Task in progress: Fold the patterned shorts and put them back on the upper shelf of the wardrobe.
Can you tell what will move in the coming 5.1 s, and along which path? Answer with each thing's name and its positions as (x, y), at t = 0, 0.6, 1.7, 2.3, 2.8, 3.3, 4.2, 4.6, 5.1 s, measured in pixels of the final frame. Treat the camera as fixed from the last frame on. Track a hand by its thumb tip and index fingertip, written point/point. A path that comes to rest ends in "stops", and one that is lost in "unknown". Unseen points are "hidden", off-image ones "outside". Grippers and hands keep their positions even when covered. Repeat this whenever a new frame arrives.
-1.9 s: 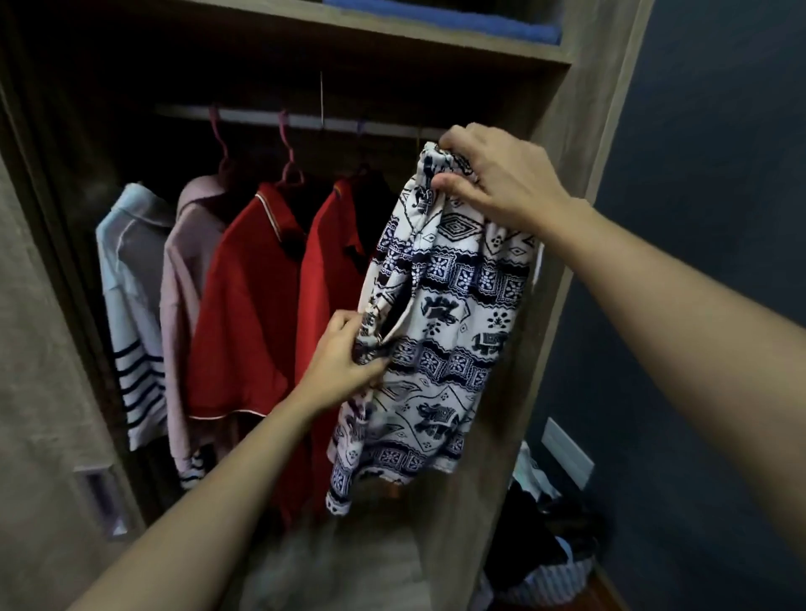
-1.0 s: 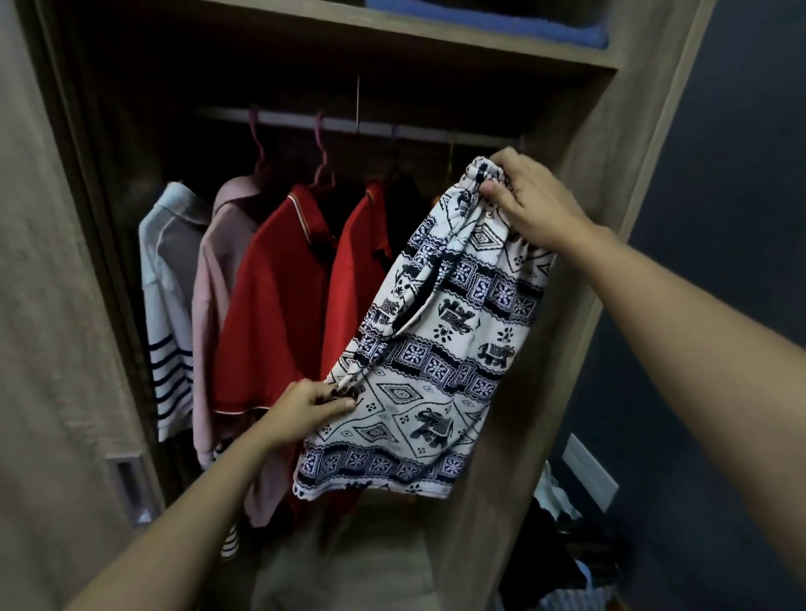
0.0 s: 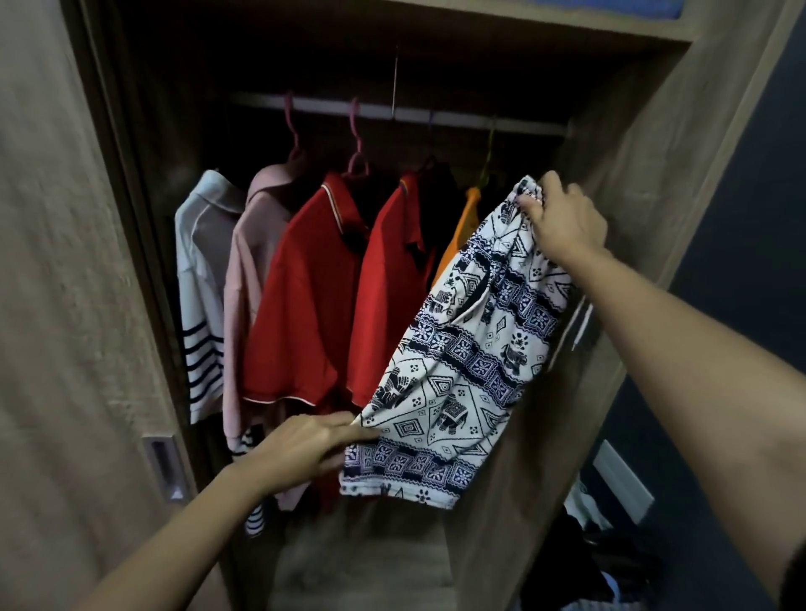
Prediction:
black-and-white elephant-print shorts: (463, 353) (447, 421) (397, 452) (413, 405) (355, 420) (333, 408) (380, 440) (376, 450) (366, 487)
left hand: (355, 451)/(383, 432) (439, 345)/(438, 357) (402, 336)/(401, 356) (345, 405)/(319, 399) (333, 319)/(318, 310) (285, 297)/(242, 314) (334, 360)/(325, 357) (334, 347)/(336, 362) (314, 434)/(293, 398)
right hand: (521, 194)/(546, 191) (447, 265)/(465, 261) (424, 337)/(399, 366) (452, 326)/(445, 322) (438, 363)/(420, 365) (424, 355)/(413, 369) (468, 359)/(447, 362) (470, 383)/(447, 389) (423, 457)/(444, 415)

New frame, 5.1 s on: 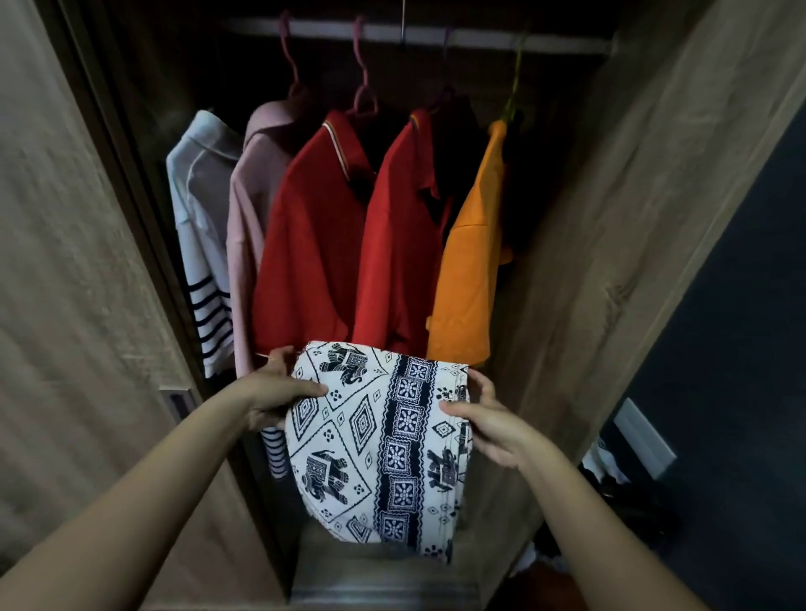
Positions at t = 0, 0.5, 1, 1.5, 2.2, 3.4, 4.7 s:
black-and-white elephant-print shorts: (380, 441) (389, 419) (410, 381) (416, 377) (417, 386) (447, 183) outside
left hand: (327, 389)/(306, 353) (339, 362)/(347, 326) (369, 411)/(360, 337) (361, 397)/(369, 347) (345, 344)/(339, 332) (382, 191)/(395, 129) outside
right hand: (438, 413)/(461, 372) (452, 387)/(453, 361) (454, 397)/(471, 324) (462, 385)/(471, 328) (477, 347)/(479, 358) (584, 188)/(609, 146) outside

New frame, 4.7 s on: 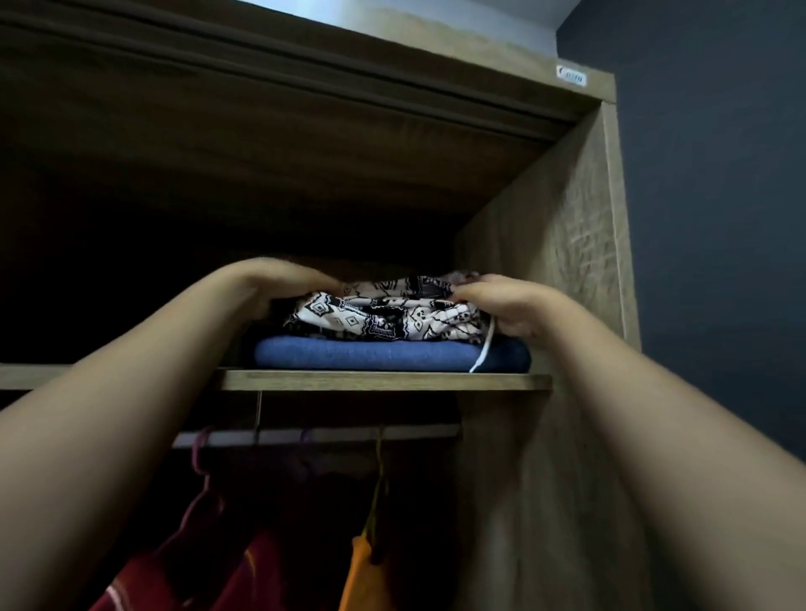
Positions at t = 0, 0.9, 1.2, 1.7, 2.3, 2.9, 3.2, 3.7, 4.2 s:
black-and-white elephant-print shorts: (393, 312) (397, 318) (400, 346) hidden hidden hidden hidden hidden hidden
left hand: (343, 294)/(339, 311) (361, 265)/(351, 259) (298, 408)/(294, 337) outside unknown
right hand: (446, 299)/(437, 305) (443, 276)/(451, 263) (390, 431)/(408, 365) unknown

